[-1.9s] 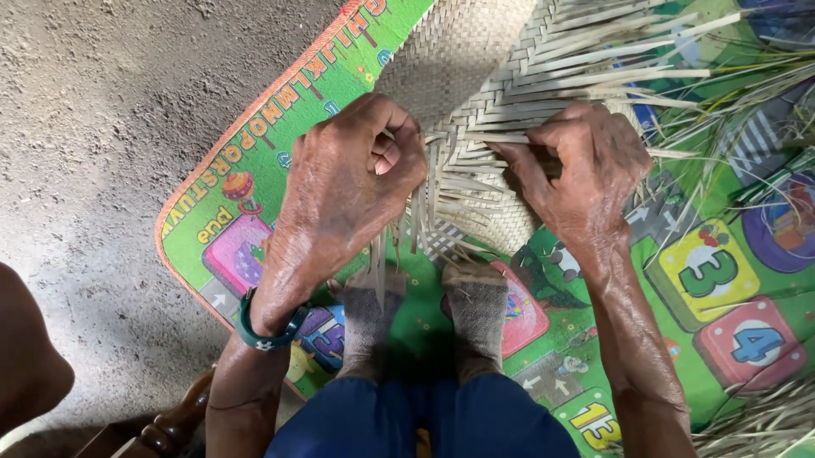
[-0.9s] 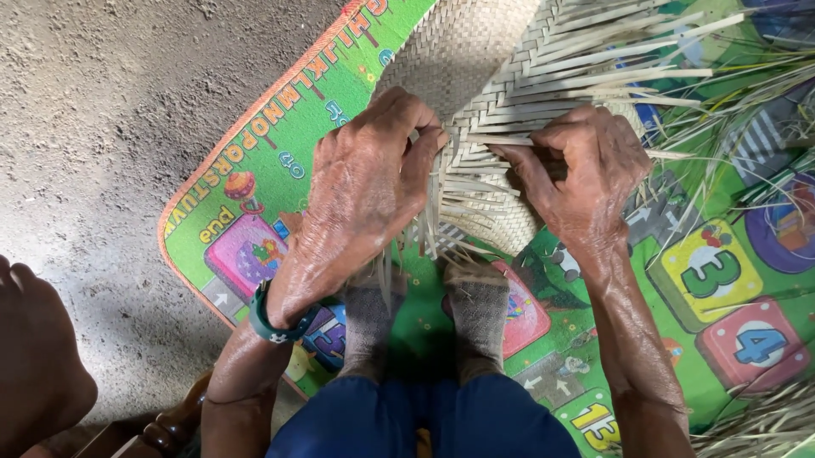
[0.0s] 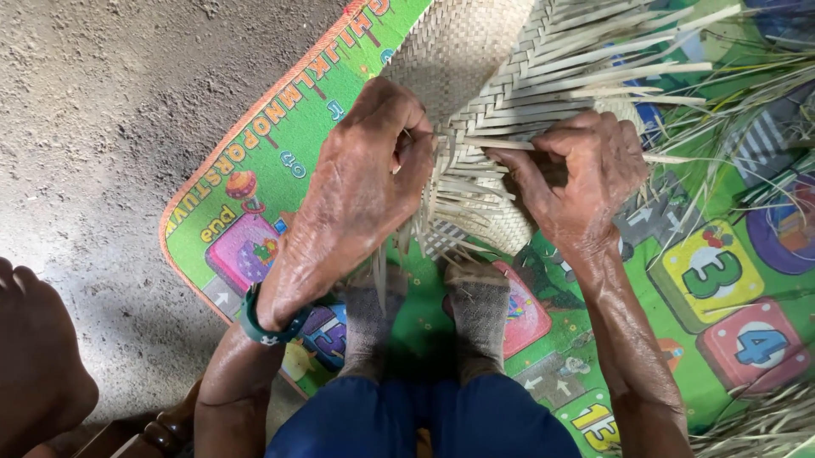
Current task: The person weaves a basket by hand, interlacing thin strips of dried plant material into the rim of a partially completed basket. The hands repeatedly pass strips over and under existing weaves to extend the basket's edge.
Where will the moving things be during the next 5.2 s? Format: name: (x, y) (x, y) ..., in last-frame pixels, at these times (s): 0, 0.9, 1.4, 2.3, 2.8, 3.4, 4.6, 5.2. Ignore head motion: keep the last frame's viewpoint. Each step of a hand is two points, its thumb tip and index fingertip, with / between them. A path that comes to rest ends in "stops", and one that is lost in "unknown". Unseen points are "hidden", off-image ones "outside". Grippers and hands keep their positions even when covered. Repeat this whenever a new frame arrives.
partly woven straw basket: (509, 87) (509, 84) (516, 91) (518, 93) (526, 103) (524, 105) (517, 93) (537, 105)
thin pointed weaving stick: (526, 145) (548, 127) (528, 156) (521, 165) (598, 159) (602, 159) (623, 127) hidden
left hand: (414, 142)/(419, 150) (436, 136)/(426, 147) (473, 153)/(451, 164) (453, 166)/(440, 175) (480, 179)/(451, 168) (459, 169)/(448, 170) (451, 144)/(442, 158) (474, 166)/(463, 172)
right hand: (487, 146)/(541, 144) (565, 130)/(581, 133) (490, 173)/(517, 152) (512, 162)/(510, 171) (584, 167)/(582, 179) (592, 164)/(591, 175) (616, 136)/(613, 142) (633, 149)/(633, 153)

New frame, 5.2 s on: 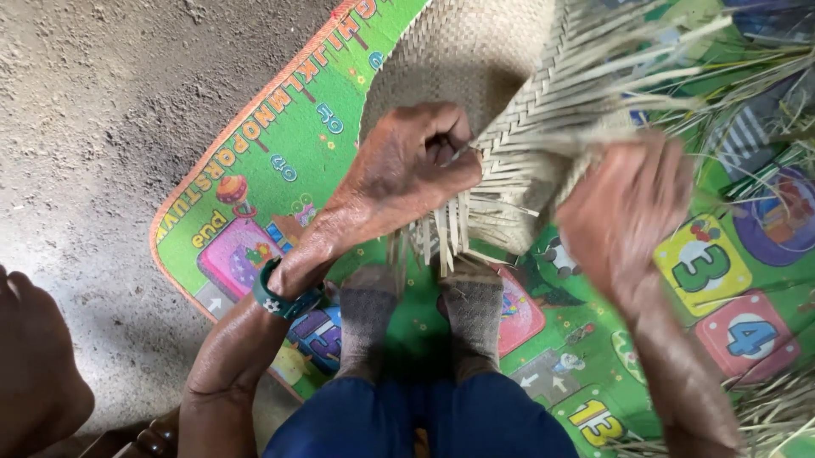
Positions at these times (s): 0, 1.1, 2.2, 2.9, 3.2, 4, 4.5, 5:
thin pointed weaving stick: hidden (567, 167) (518, 165) (494, 159) (491, 153) (485, 154) (488, 157) (501, 163)
left hand: (463, 163)/(452, 169) (474, 145)/(442, 173) (459, 168)/(463, 181) (472, 163)/(468, 140) (472, 158)/(477, 147) (427, 180)/(428, 168) (423, 163)/(424, 174) (427, 172)/(423, 186)
right hand: (618, 146)/(618, 150) (553, 155)/(513, 161) (527, 163)/(530, 155) (510, 156)/(507, 151) (506, 148)/(508, 152) (508, 151)/(502, 152) (500, 151)/(509, 152) (489, 165)/(524, 162)

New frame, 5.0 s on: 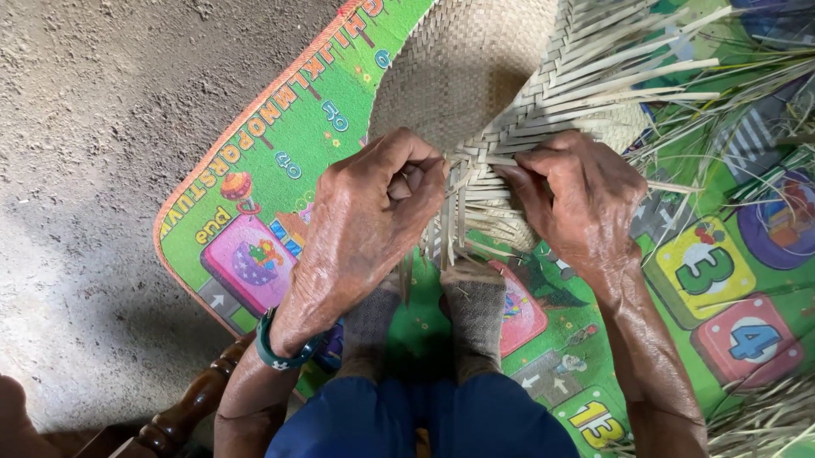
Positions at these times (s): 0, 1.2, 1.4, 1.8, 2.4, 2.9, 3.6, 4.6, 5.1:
partly woven straw basket: (520, 102) (516, 101) (519, 102) (520, 102) (516, 94) (516, 90) (516, 87) (518, 89) (509, 87)
thin pointed weaving stick: (507, 162) (519, 169) (523, 171) (541, 170) (533, 181) (523, 182) (524, 186) (539, 178) (524, 165)
left hand: (433, 170)/(429, 184) (438, 171)/(439, 168) (441, 160)/(442, 168) (431, 180)/(422, 182) (429, 138)/(434, 121) (444, 126)/(431, 127) (431, 157)/(433, 132) (445, 142)/(474, 120) (460, 143)/(456, 127)
right hand: (495, 164)/(530, 161) (487, 170)/(536, 163) (481, 173)/(545, 174) (483, 173)/(558, 170) (488, 176)/(537, 189) (508, 173)/(531, 192) (501, 179)/(531, 197) (540, 176)/(547, 180) (490, 154)/(500, 137)

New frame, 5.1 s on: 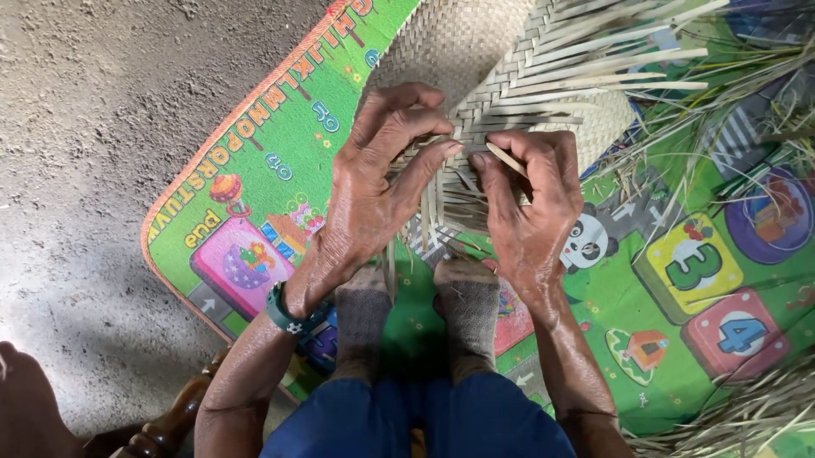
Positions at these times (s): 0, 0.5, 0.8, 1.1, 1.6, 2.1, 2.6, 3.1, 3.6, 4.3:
partly woven straw basket: (499, 87) (503, 86) (509, 96) (503, 111) (517, 117) (516, 118) (519, 116) (513, 114) (499, 109) (482, 90)
thin pointed weaving stick: (516, 164) (517, 163) (517, 183) (519, 210) (528, 190) (556, 183) (580, 175) (584, 165) (571, 155) (534, 159)
left hand: (451, 143)/(447, 128) (453, 141)/(434, 114) (463, 161)/(455, 115) (458, 186)/(480, 133) (454, 199)/(497, 154) (488, 198)/(470, 184) (489, 195)/(468, 191) (486, 190)/(473, 179) (478, 179)/(452, 195) (446, 134)/(416, 176)
right hand: (481, 154)/(491, 137) (487, 154)/(493, 146) (488, 169)/(502, 155) (496, 195)/(500, 184) (523, 191)/(527, 196) (548, 188)/(543, 186) (576, 181)/(576, 184) (578, 179)/(577, 177) (567, 180)/(566, 167) (533, 142)/(483, 143)

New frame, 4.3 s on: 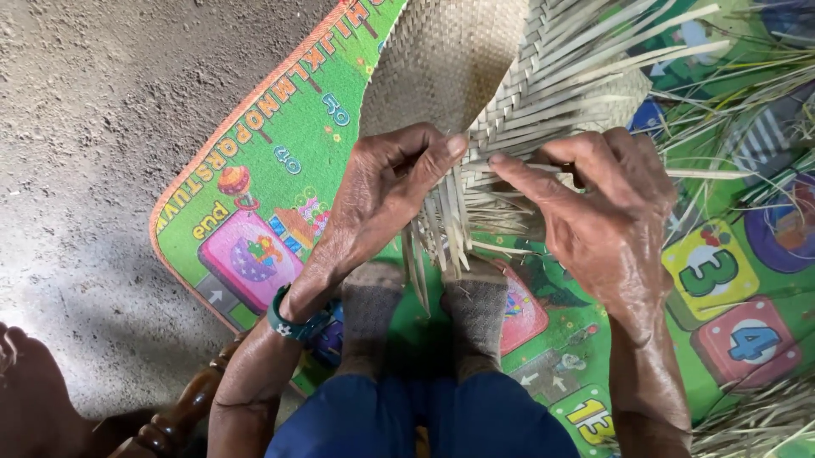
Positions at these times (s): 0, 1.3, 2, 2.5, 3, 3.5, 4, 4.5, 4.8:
partly woven straw basket: (503, 95) (509, 98) (479, 87) (462, 70) (462, 67) (455, 84) (453, 85) (450, 80) (455, 75)
thin pointed weaving stick: (554, 168) (499, 165) (467, 133) (453, 136) (545, 135) (483, 123) (597, 141) (496, 138) (618, 155)
left hand: (463, 141)/(431, 183) (474, 155)/(452, 184) outside outside outside (386, 29)/(403, 24) (420, 128)/(402, 100) (402, 128)/(396, 133) (404, 133)/(416, 149)
right hand: (553, 149)/(501, 150) (510, 168)/(512, 164) (475, 121)/(483, 123) (419, 134)/(395, 116) (442, 133)/(385, 138) (430, 77)/(434, 94) (439, 63)/(445, 105) (471, 134)/(476, 109) (455, 129)/(467, 125)

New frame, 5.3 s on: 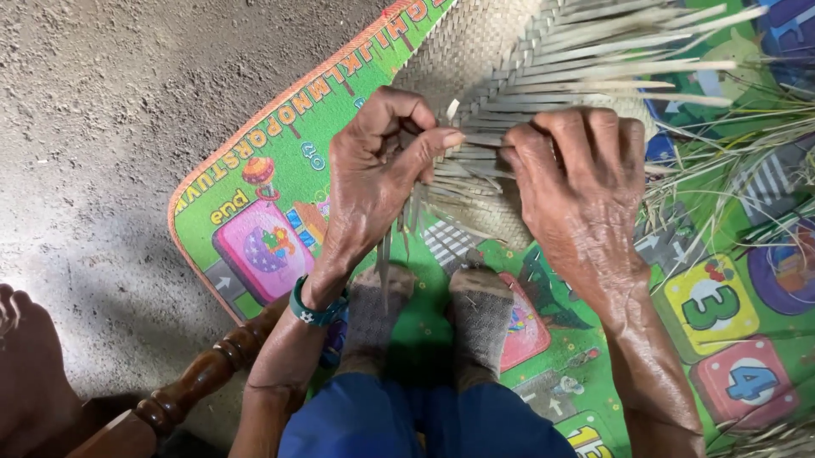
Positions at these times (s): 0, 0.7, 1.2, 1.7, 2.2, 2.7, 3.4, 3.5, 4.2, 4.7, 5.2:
partly woven straw basket: (516, 87) (492, 88) (490, 88) (489, 84) (489, 79) (487, 76) stops
thin pointed weaving stick: (494, 142) (474, 146) (471, 148) (472, 144) (477, 133) (481, 123) (481, 113) (481, 114) (484, 111) (487, 111) (480, 109)
left hand: (455, 132)/(426, 133) (405, 144)/(402, 141) (398, 128)/(402, 109) (381, 134)/(386, 112) (397, 142)/(396, 135) (389, 140)/(399, 124) (394, 115)/(409, 100) (397, 115)/(409, 105) (386, 114)/(397, 101) (397, 115)/(402, 108) (392, 124)/(385, 121)
right hand: (504, 133)/(515, 140) (484, 135)/(498, 145) (475, 147)/(492, 148) (477, 139)/(495, 148) (470, 132)/(502, 137) (465, 125)/(502, 124) (469, 110)/(506, 119) (469, 113)/(507, 120) (474, 109)/(509, 119) (478, 110)/(511, 118) (463, 109)/(516, 119)

